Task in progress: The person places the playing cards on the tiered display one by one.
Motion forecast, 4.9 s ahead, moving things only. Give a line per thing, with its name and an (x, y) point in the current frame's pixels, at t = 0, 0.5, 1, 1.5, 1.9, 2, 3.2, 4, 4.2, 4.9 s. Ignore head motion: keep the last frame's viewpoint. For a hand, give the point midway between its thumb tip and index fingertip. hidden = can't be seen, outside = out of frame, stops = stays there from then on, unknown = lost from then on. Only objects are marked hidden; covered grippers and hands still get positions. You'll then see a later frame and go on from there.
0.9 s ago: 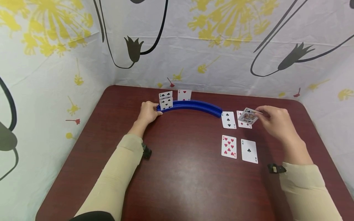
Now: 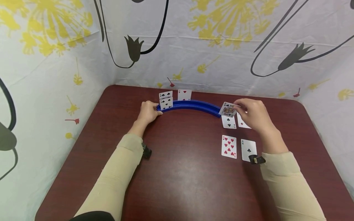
black king playing card: (228, 110) (221, 108) (215, 107) (207, 105) (201, 104) (199, 103) (187, 101) stops
right hand: (237, 106) (229, 104) (223, 103) (215, 102) (208, 100) (206, 99) (194, 97) (190, 96) (192, 97) (209, 100)

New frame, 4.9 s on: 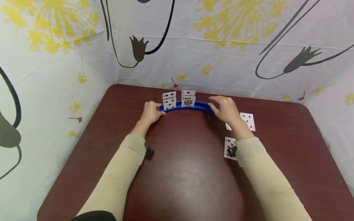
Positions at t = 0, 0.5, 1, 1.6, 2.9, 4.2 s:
five of diamonds playing card: (248, 122) (248, 122) (248, 122) (248, 122) (249, 122) (248, 109)
right hand: (212, 101) (222, 103) (231, 104) (240, 108) (250, 120) (257, 104)

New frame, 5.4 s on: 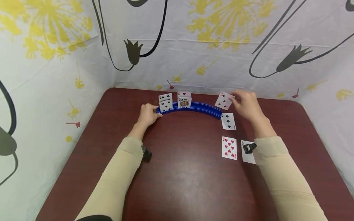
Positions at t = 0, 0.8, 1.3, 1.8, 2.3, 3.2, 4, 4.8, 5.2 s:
five of diamonds playing card: (224, 101) (211, 99) (205, 98) stops
right hand: (233, 96) (219, 94) (212, 93) (211, 95) (221, 98) (235, 107) (243, 118) (249, 133) (249, 143)

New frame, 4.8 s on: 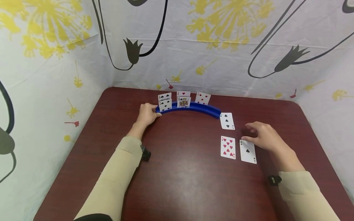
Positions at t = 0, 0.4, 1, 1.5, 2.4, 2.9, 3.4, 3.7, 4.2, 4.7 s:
ace of clubs playing card: (248, 151) (248, 151) (249, 151) (249, 148) (249, 126) (243, 117) (233, 111) (228, 109) (221, 107) (215, 106)
right hand: (247, 133) (248, 142) (250, 150) (252, 145) (257, 122) (251, 114) (240, 108) (236, 105) (229, 103) (223, 102)

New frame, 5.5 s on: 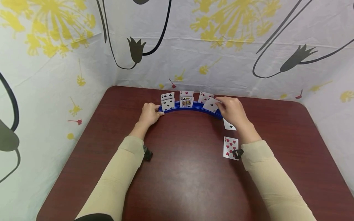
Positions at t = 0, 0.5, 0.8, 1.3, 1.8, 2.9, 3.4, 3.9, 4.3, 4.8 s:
three of clubs playing card: (229, 123) (229, 123) (229, 123) (229, 123) (229, 123) (229, 123) (230, 120) (231, 121) (233, 118) (236, 109)
right hand: (219, 101) (214, 100) (210, 100) (213, 102) (228, 103) (235, 114) (233, 118) (236, 116) (241, 113) (246, 105)

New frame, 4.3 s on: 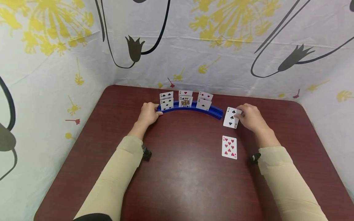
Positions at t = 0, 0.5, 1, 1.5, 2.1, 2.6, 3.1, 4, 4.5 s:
three of clubs playing card: (232, 118) (235, 108) (235, 105) (229, 104) (222, 103) stops
right hand: (240, 112) (245, 105) (245, 101) (239, 100) (230, 100) (227, 102) (229, 105) (234, 117) (234, 123)

